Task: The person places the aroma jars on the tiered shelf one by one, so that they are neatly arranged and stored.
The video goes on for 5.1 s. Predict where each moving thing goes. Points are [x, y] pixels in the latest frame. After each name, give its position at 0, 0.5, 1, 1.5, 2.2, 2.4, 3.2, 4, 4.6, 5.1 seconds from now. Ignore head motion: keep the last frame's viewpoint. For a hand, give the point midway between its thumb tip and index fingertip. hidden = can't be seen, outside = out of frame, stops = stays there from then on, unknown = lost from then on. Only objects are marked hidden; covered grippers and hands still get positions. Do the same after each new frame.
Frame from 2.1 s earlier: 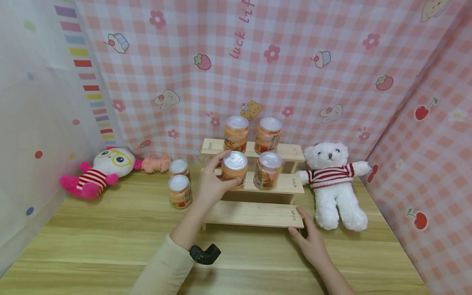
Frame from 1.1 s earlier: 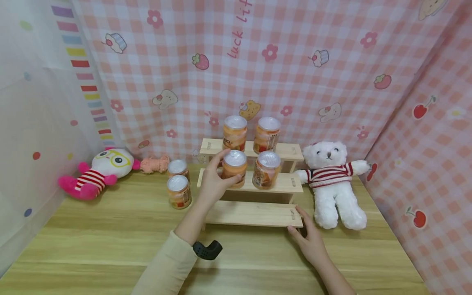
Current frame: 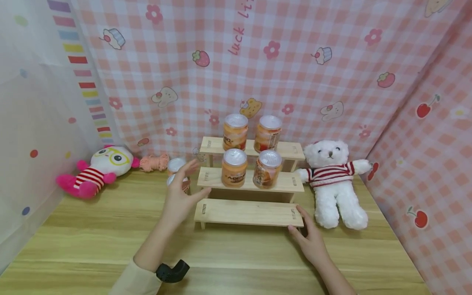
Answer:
orange aroma jar with silver lid: [178, 188] [178, 188] [178, 188] [179, 190] [177, 189] [175, 187] [185, 184] [224, 201] [247, 206] [260, 206]
left hand: [204, 172] [180, 178] [178, 182] [179, 184] [178, 183] [176, 181] [186, 179] [225, 195] [246, 199] [258, 199]

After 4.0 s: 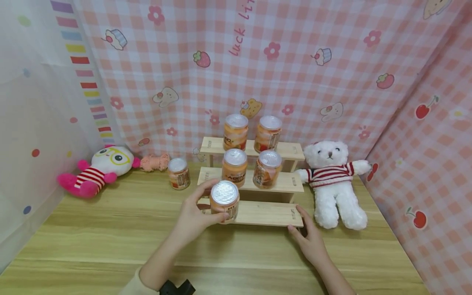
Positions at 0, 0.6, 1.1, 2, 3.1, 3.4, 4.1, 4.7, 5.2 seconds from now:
orange aroma jar with silver lid: [224, 201] [247, 206] [260, 206] [265, 203] stops
left hand: [225, 195] [246, 199] [258, 199] [265, 197] [225, 195] [205, 188] [179, 174] [178, 167] [178, 169]

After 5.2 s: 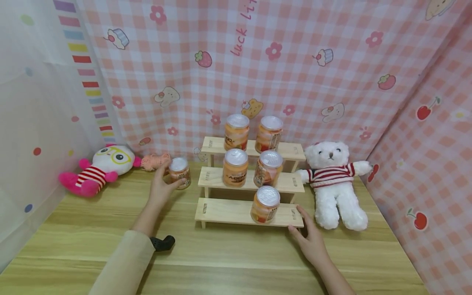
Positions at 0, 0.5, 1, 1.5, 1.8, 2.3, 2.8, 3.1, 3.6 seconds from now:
orange aroma jar with silver lid: [180, 173] [180, 174] [176, 176] [177, 179] [181, 181] [189, 184] [210, 194] [222, 200] [231, 202]
left hand: [179, 169] [179, 169] [175, 172] [176, 176] [180, 178] [188, 180] [209, 191] [221, 196] [230, 198]

